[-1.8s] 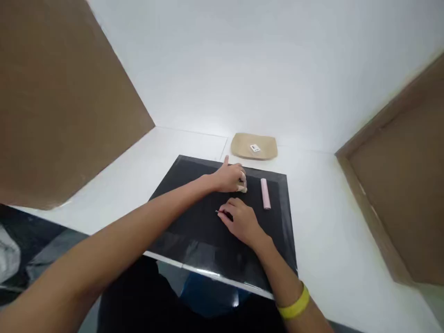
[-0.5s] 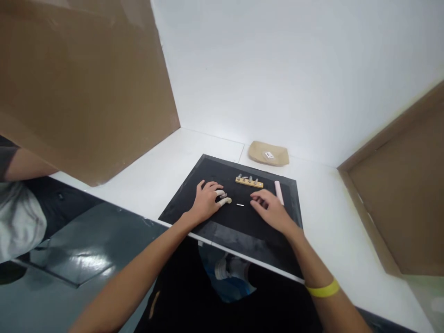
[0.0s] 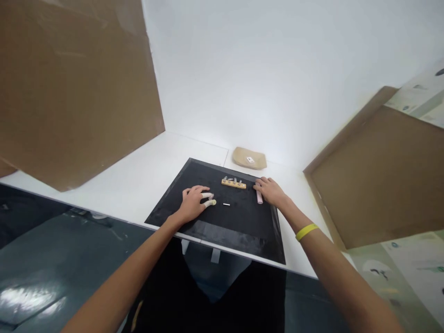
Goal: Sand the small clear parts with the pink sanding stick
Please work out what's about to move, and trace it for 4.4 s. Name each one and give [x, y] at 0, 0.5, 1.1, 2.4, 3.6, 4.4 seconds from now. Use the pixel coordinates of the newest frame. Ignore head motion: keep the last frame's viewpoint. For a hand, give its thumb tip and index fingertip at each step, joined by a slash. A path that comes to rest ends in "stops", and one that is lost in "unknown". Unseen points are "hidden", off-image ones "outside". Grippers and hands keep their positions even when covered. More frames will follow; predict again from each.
pink sanding stick: [259, 193] [263, 176] [256, 176] [270, 185] [270, 186] [268, 189]
small gold stand with clear tip: [212, 201] [215, 194] [223, 195] [246, 195] [247, 198] [248, 200]
left hand: [211, 200]/[211, 199] [211, 193]/[213, 191] [219, 194]/[220, 190] [245, 192]/[241, 195] [246, 195]/[246, 200] [245, 197]/[246, 200]
right hand: [253, 194]/[254, 189] [259, 180]/[257, 178] [256, 175]/[250, 173] [272, 176]/[264, 184] [265, 188]/[264, 187] [260, 189]/[259, 189]

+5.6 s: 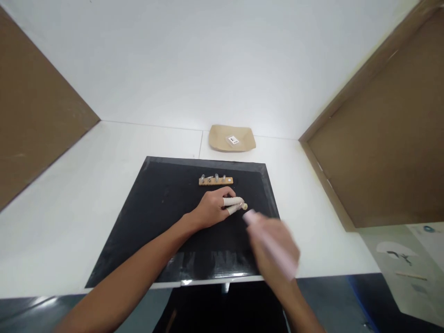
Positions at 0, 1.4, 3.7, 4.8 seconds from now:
pink sanding stick: [271, 245] [273, 269] [250, 260] [283, 216]
small gold stand with clear tip: [243, 205] [245, 216] [242, 199] [242, 199]
left hand: [241, 204]/[242, 204] [244, 216]/[241, 213] [239, 200]/[239, 198] [237, 199]/[238, 197]
right hand: [261, 226]/[259, 212] [255, 242]/[256, 238] [265, 217]/[266, 213] [266, 205]/[272, 203]

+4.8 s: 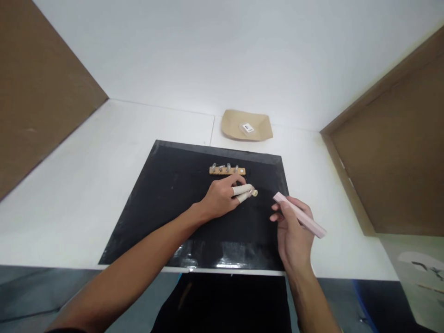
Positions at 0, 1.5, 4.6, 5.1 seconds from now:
pink sanding stick: [299, 215] [264, 246] hidden [268, 253]
small gold stand with clear tip: [254, 192] [255, 204] stops
left hand: [249, 193]/[250, 190] [254, 204]/[255, 202] [253, 202]/[257, 199] [255, 204]/[259, 201]
right hand: [282, 201]/[287, 200] [269, 215]/[273, 207] unknown

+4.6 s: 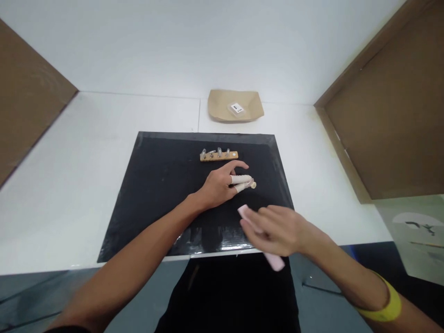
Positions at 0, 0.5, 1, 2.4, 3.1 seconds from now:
pink sanding stick: hidden [267, 231] [266, 232] [313, 217] [322, 211]
left hand: [249, 183]/[253, 180] [251, 185]/[255, 182] [253, 185]/[253, 169] stops

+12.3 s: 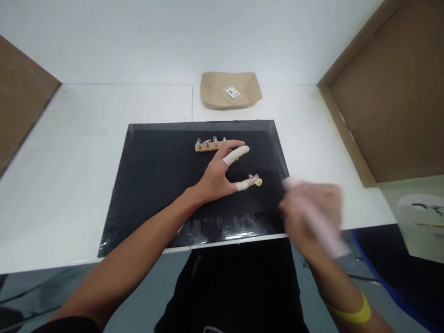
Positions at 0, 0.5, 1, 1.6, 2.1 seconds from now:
pink sanding stick: [315, 218] [268, 225] [269, 231] [281, 230] hidden
right hand: [308, 180]/[308, 177] [290, 175]/[290, 176] [277, 184]/[278, 182] [279, 194]/[282, 189] unknown

